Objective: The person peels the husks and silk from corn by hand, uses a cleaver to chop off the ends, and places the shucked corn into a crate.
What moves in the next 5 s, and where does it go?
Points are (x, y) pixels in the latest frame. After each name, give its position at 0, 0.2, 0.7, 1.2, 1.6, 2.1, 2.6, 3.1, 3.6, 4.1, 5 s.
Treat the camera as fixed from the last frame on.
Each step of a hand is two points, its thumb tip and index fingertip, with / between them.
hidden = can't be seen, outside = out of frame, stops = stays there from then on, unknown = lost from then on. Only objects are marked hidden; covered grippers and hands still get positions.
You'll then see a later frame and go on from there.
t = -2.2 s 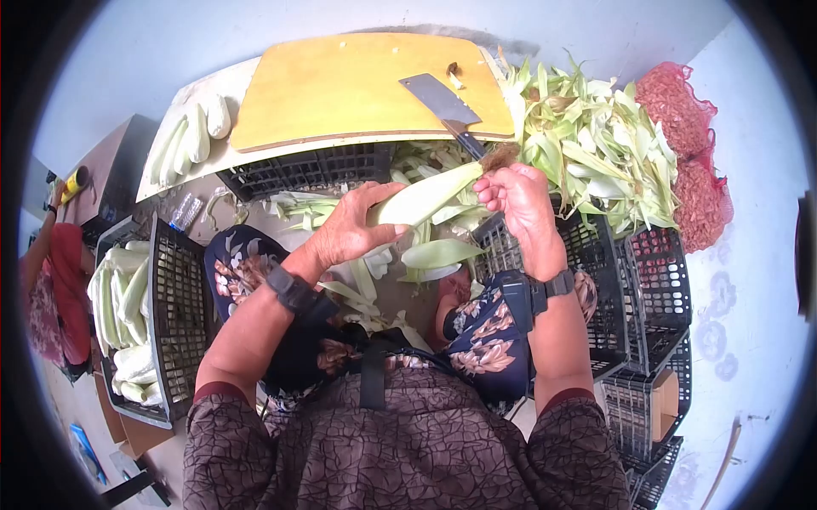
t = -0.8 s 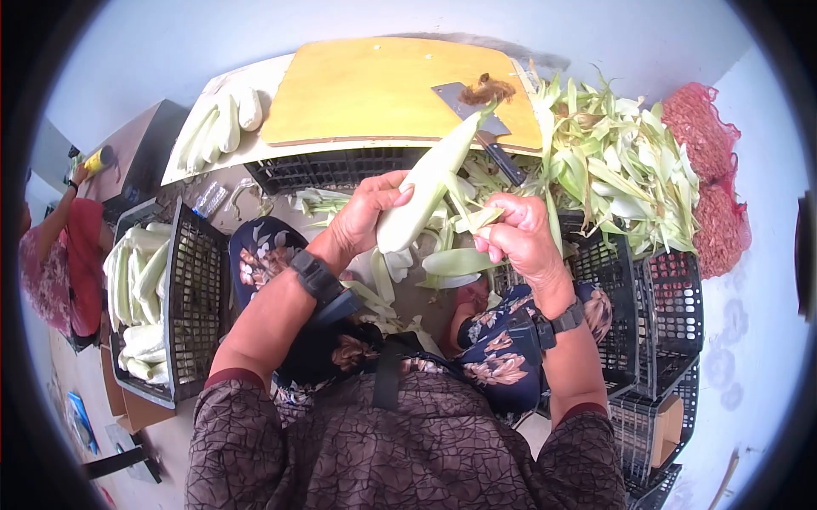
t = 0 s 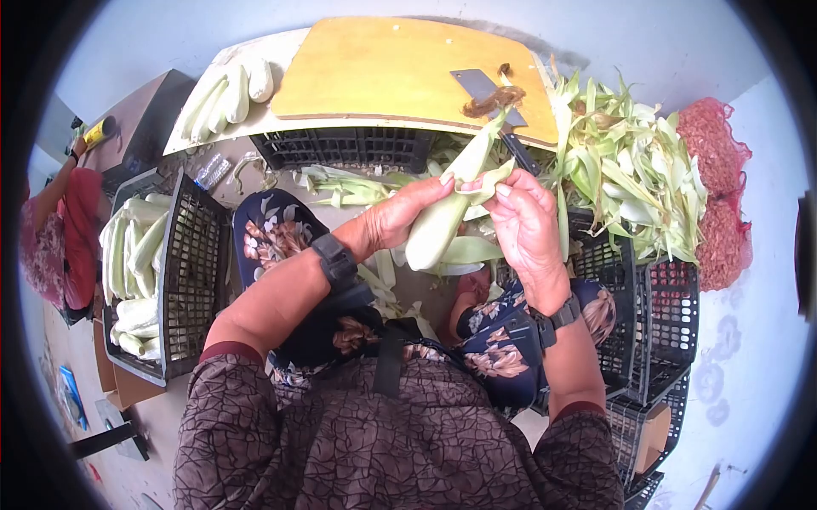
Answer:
pale green ear of corn: (453, 198) (447, 203) (431, 186) (358, 125) (378, 142) (408, 140) (407, 143) (462, 179) (466, 188) (451, 176) (460, 194)
corn husk leaf: (492, 182) (480, 188) (468, 189) (439, 222) (421, 257) (438, 261) (434, 246) hidden hidden hidden hidden
left hand: (447, 173)/(468, 195) (449, 183)/(462, 186) (438, 158)/(449, 172) (314, 83)/(350, 89) (345, 94)/(384, 103) (374, 100)/(415, 108) (420, 162)/(419, 129) (458, 229)/(465, 172) (455, 241)/(465, 182) (441, 219)/(464, 170) (454, 237)/(471, 182)
right hand: (502, 190)/(489, 180) (490, 192)/(479, 186) (483, 191)/(472, 191) (475, 240)/(466, 246) (469, 196)/(466, 182) (422, 221)/(431, 211) (433, 225)/(449, 195) (479, 183)/(480, 176) (491, 190)/(487, 195) (500, 187)/(494, 193) (499, 179)/(488, 188)

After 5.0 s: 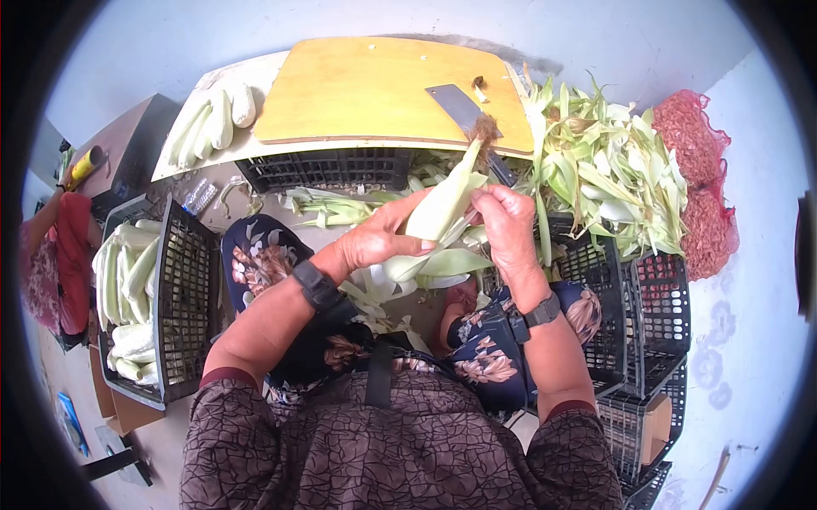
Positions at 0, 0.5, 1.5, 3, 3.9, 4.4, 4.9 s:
pale green ear of corn: (438, 208) (442, 216) (351, 135) (374, 107) (381, 237) (398, 225) (386, 139)
corn husk leaf: (460, 223) (465, 222) (500, 162) hidden hidden hidden hidden
left hand: (435, 250)/(448, 196) (443, 252)/(446, 197) (285, 113)/(305, 110) (300, 60)/(333, 95) (429, 233)/(433, 221) (434, 205)/(441, 207) (390, 101)/(402, 115)
right hand: (475, 191)/(464, 200) (468, 190)/(454, 200) (574, 165)/(570, 170) (436, 158)/(446, 130) (454, 220)/(447, 206) (454, 194)/(451, 161) (473, 162)/(491, 146)

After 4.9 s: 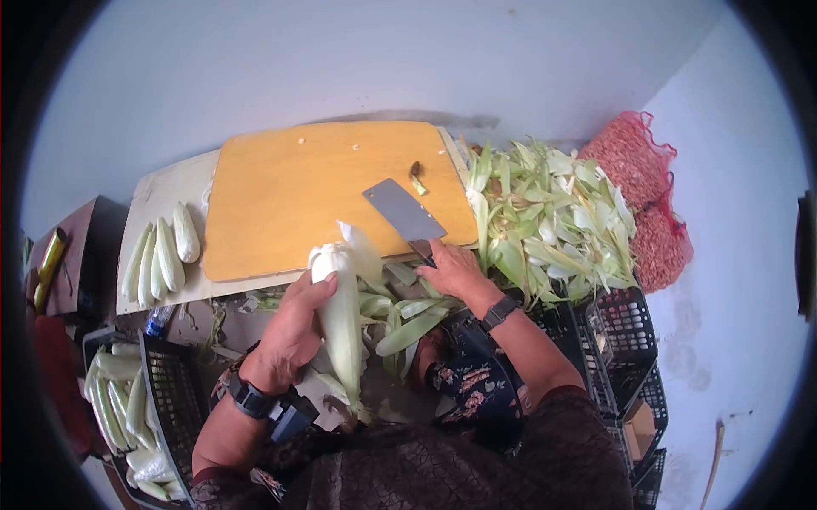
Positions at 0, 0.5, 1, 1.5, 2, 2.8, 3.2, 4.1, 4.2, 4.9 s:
pale green ear of corn: (338, 312) (354, 311) (373, 311) (378, 307) (391, 302) (383, 303) (377, 311) (357, 306) (354, 305) (341, 315)
steel cleaver with dark handle: (406, 214) (417, 220) (535, 249) (545, 251) (535, 224) (537, 207) (535, 193) (512, 193) (520, 191) (503, 146)
left hand: (333, 279)/(346, 270) (359, 285)/(360, 268) (384, 286)/(382, 269) (392, 291)/(387, 274) (407, 289)/(399, 275) (407, 288)/(393, 276) (401, 297)/(385, 282) (378, 286)/(372, 261) (374, 287)/(367, 260) (364, 296)/(351, 255)
right hand: (420, 270)/(436, 247) (435, 264)/(442, 240) (550, 297)/(556, 274) (554, 289)/(557, 271) (534, 253)/(536, 239) (545, 228)/(549, 211) (555, 226)/(552, 232) (520, 212)/(521, 223) (532, 210)/(528, 223) (480, 252)/(479, 259)

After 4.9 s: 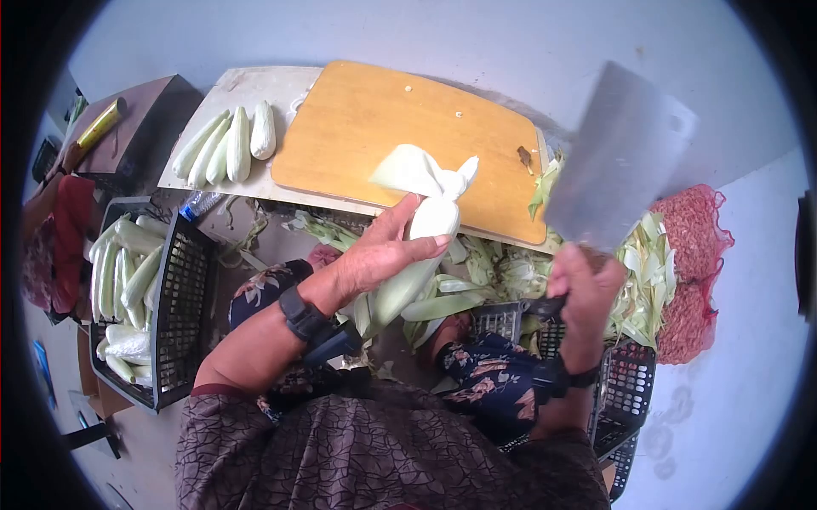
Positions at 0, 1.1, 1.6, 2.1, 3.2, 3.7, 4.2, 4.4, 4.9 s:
pale green ear of corn: (415, 255) (450, 284) (452, 299) (461, 301) hidden (455, 241) (460, 250) (458, 251) (449, 246)
steel cleaver with dark handle: (618, 163) (511, 191) (449, 211) (534, 207) (440, 262) (410, 292) (405, 305) (406, 314) (421, 305)
left hand: (449, 245)/(444, 204) (458, 308)/(460, 266) (440, 318)/(455, 279) (454, 329)/(460, 284) (451, 296)/(446, 238) (430, 274)/(446, 239) (462, 280)/(464, 249) (462, 297)/(452, 262) (443, 285)/(444, 254)
right hand: (567, 246)/(563, 252) (480, 280)/(506, 249) (465, 281)/(490, 252) (502, 265)/(504, 257) (496, 299)/(507, 269) (489, 309)/(498, 280) (477, 309)/(494, 283) (465, 314)/(493, 286) (482, 295)/(505, 270)

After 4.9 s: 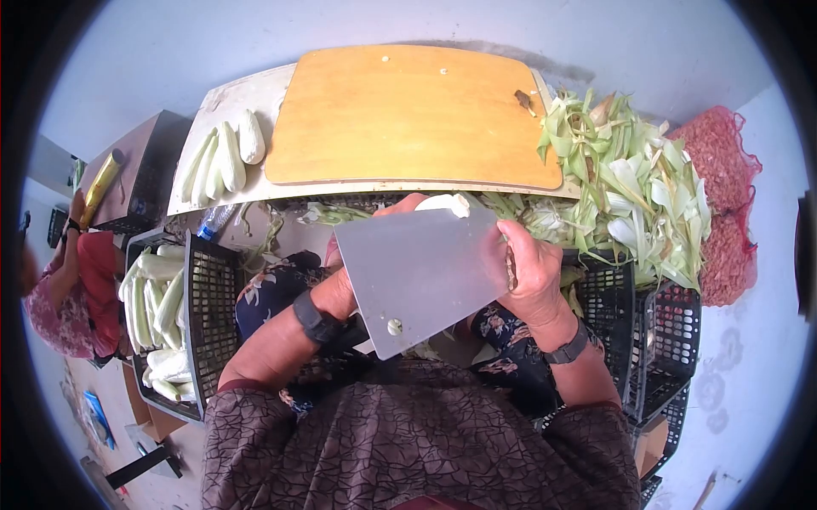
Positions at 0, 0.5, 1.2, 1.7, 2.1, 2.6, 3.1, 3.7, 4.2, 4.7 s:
pale green ear of corn: (442, 207) (436, 262) (446, 216) (446, 207) (445, 212) (450, 211) (449, 211) (444, 215) (427, 208) (450, 204)
steel cleaver with dark handle: (421, 274) (436, 220) (500, 166) (421, 284) (410, 294) (414, 298) (412, 298) (552, 139) (482, 217) (416, 285)
left hand: (441, 249)/(440, 216) (447, 283)/(454, 241) (462, 257)/(458, 205) (468, 252)/(455, 191) (462, 241)/(447, 189) (461, 251)/(453, 205) (457, 238)/(443, 194) (462, 246)/(444, 194) (456, 239)/(438, 188) (470, 243)/(465, 202)
right hand: (487, 253)/(506, 222) (497, 238)/(510, 230) (532, 223)/(546, 213) (488, 270)/(519, 237) (480, 275)/(510, 242) (482, 276)/(511, 241) (489, 270)/(508, 239) (552, 203)/(561, 203) (522, 243)/(542, 220) (487, 268)/(512, 238)

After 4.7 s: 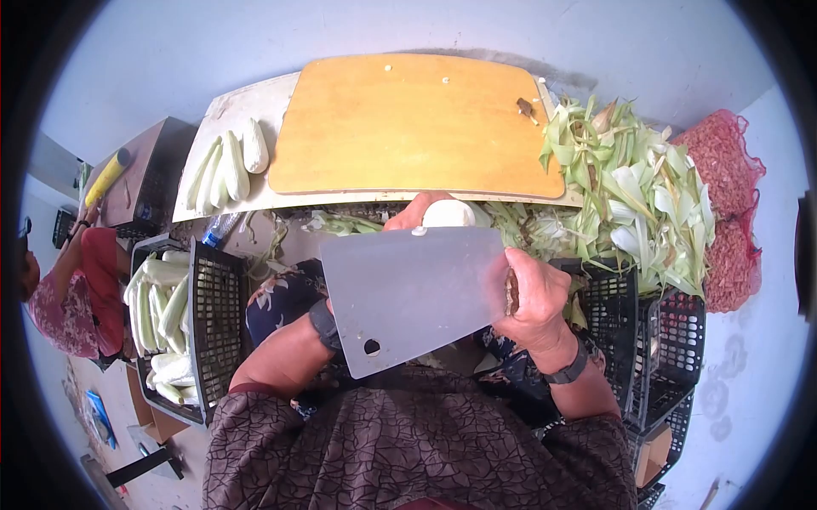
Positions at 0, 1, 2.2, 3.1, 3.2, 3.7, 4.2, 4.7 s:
pale green ear of corn: (448, 217) (454, 243) (404, 209) (405, 191) (389, 178) stops
steel cleaver with dark handle: (415, 296) (513, 171) (460, 188) (561, 173) (580, 173) (475, 187) (499, 125) (458, 160)
left hand: (467, 255)/(463, 214) (471, 278)/(462, 222) (352, 164)/(384, 162) (348, 161)/(366, 175) (342, 157)/(361, 169) (366, 185)/(363, 169) (365, 173)/(356, 170) (366, 173)/(356, 172)
right hand: (487, 279)/(510, 249) (542, 223)/(553, 230) (468, 252)/(463, 267) (545, 213)/(545, 214) (562, 208)/(561, 212) (495, 249)/(493, 232) (507, 198)/(501, 195) (470, 206)/(481, 208)

